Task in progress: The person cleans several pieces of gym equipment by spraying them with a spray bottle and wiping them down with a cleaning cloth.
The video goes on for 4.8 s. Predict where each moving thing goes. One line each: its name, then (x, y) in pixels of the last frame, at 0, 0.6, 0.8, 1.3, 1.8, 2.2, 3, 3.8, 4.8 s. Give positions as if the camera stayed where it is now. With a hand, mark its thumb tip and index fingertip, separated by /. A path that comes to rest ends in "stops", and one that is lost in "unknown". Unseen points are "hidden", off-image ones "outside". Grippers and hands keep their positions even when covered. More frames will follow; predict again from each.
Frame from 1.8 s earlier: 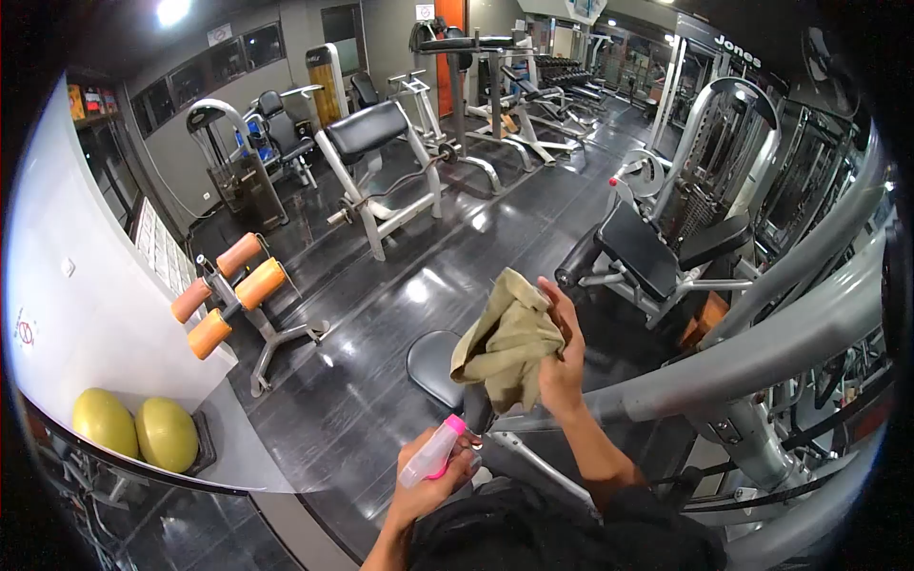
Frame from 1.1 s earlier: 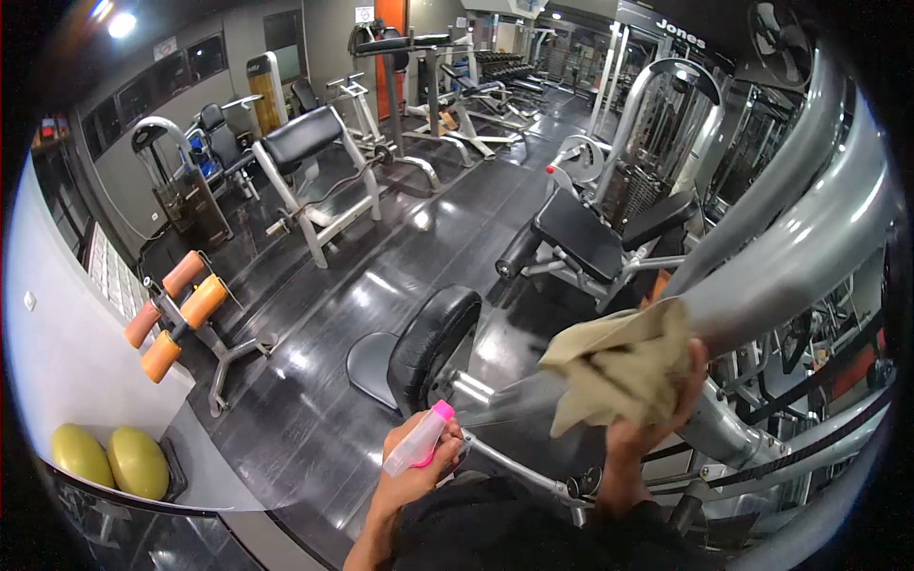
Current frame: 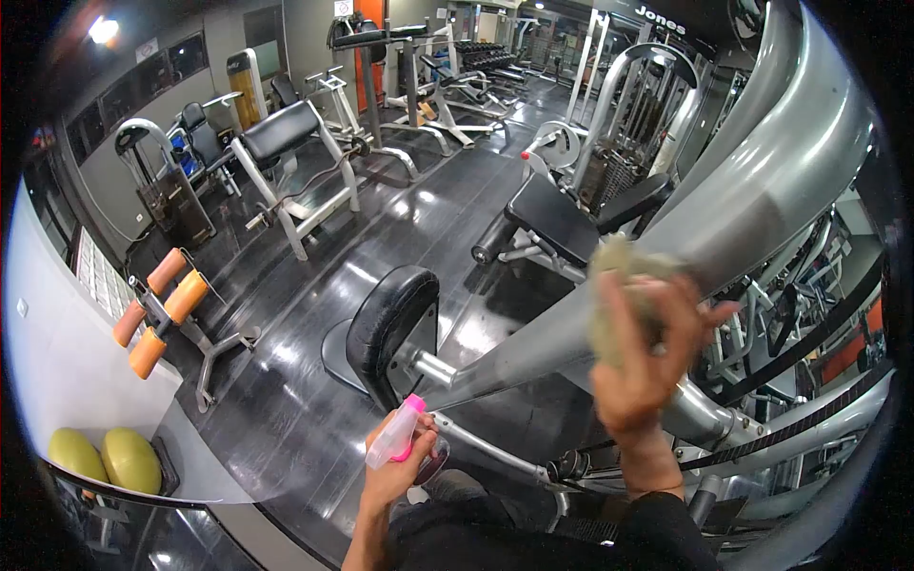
clear spray bottle with pink top: (396, 433) (394, 431) (390, 434) (377, 434) (372, 438) (362, 437) (358, 434) (383, 434) (397, 440)
olive green cleaning cloth: (631, 297) (574, 362) (536, 376) (488, 396) (439, 390) (436, 330) (440, 342) (439, 333) (440, 417)
left hand: (433, 433)/(428, 421) (431, 432)/(425, 419) (426, 435)/(420, 423) (408, 436)/(405, 424) (397, 437)/(394, 430) (388, 434)/(383, 427) (383, 428)/(377, 421) (402, 433)/(398, 425) (410, 437)/(403, 437)
right hand: (606, 319)/(605, 285) (501, 347)/(503, 335) (478, 365)/(480, 355) (440, 406)/(424, 400) (449, 388)/(430, 360) (457, 312)/(456, 299) (448, 334)/(468, 315) (438, 334)/(450, 299) (462, 418)/(449, 387)

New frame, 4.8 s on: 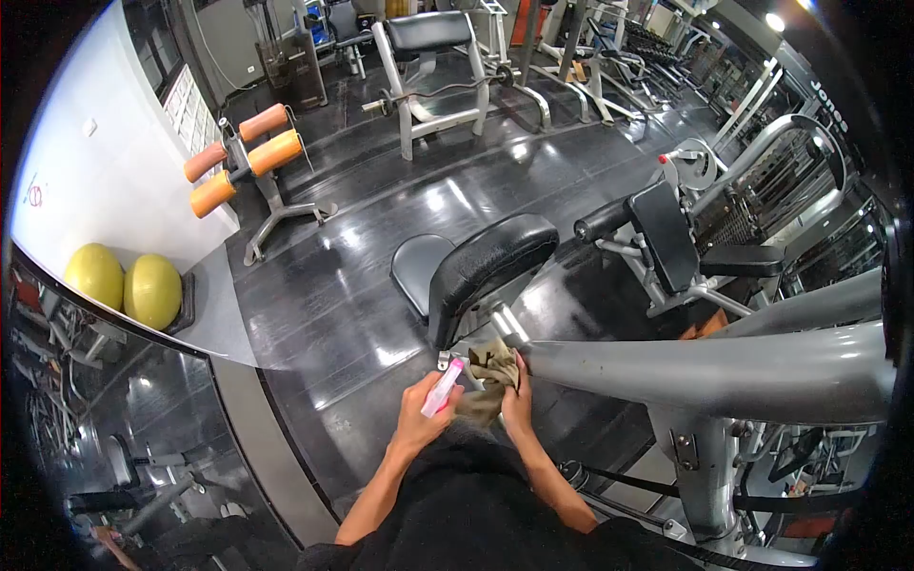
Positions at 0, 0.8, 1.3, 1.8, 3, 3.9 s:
clear spray bottle with pink top: (444, 387) (414, 391) (402, 396) (400, 392) (391, 396) (389, 396)
olive green cleaning cloth: (490, 377) (461, 331) (540, 272) (520, 312) (467, 352) (580, 262)
left hand: (459, 389)/(452, 386) (433, 394)/(430, 390) (426, 394)/(422, 392) (422, 387)/(420, 386) (414, 395)/(410, 390) (412, 392)/(409, 390)
right hand: (509, 388)/(513, 351) (455, 344)/(469, 318) (512, 294)/(538, 270) (516, 324)/(545, 296) (473, 340)/(473, 334) (559, 271)/(589, 258)

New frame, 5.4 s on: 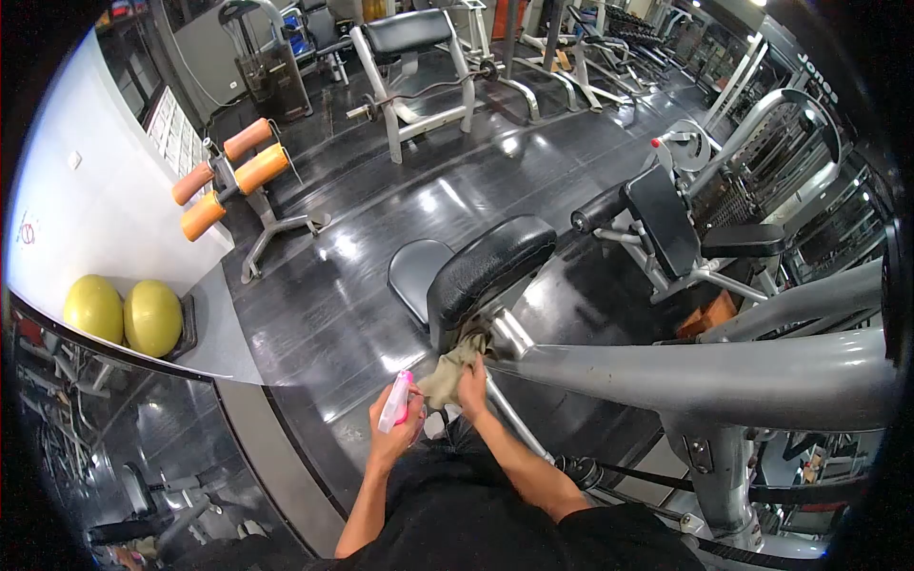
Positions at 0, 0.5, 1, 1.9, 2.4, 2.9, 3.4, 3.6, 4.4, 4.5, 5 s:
clear spray bottle with pink top: (396, 401) (381, 415) (383, 415) (379, 420) (379, 421) (389, 416) (378, 413) (371, 415) (381, 402) (382, 402) (385, 388)
olive green cleaning cloth: (454, 368) (514, 307) (439, 381) (500, 322) (555, 258) (538, 254) (426, 274) (441, 261) (472, 237) (507, 208) (489, 226)
left hand: (422, 395)/(418, 391) (404, 409)/(402, 404) (407, 410)/(403, 406) (402, 413)/(399, 408) (403, 415)/(400, 411) (415, 408)/(412, 403) (402, 408)/(400, 401) (398, 408)/(394, 401) (406, 396)/(402, 390) (407, 394)/(403, 387) (413, 379)/(408, 372)
right hand: (465, 363)/(467, 349) (496, 325)/(506, 318) (465, 366)/(464, 351) (525, 324)/(530, 295) (522, 293)/(545, 262) (523, 264)/(539, 229) (456, 302)/(429, 284) (482, 267)/(460, 243) (514, 258)/(494, 226) (536, 241)/(528, 205) (524, 255)/(515, 215)

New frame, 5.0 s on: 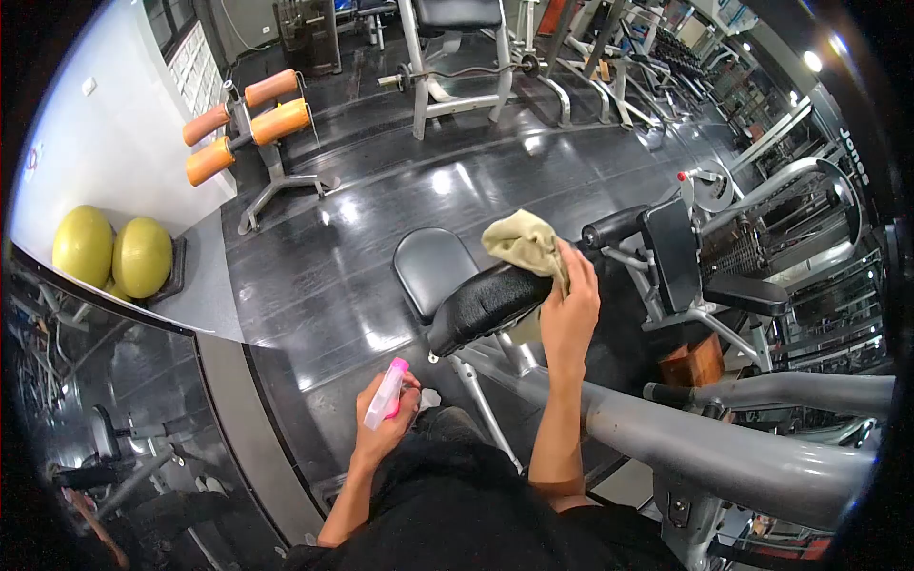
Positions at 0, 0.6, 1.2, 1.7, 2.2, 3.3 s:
clear spray bottle with pink top: (386, 394) (377, 371) (341, 360) (332, 352) (330, 350) (310, 357)
olive green cleaning cloth: (526, 246) (452, 296) (552, 299) (513, 283) (466, 293) (418, 289)
left hand: (416, 389)/(412, 380) (404, 372)/(403, 362) (368, 356)/(365, 348) (359, 349)/(355, 341) (355, 348)/(350, 341) (332, 355)/(329, 344)
right hand: (554, 283)/(555, 242) (464, 349)/(447, 322) (591, 312)/(627, 277) (502, 283)/(524, 248) (473, 307)/(451, 275) (422, 311)/(407, 280)

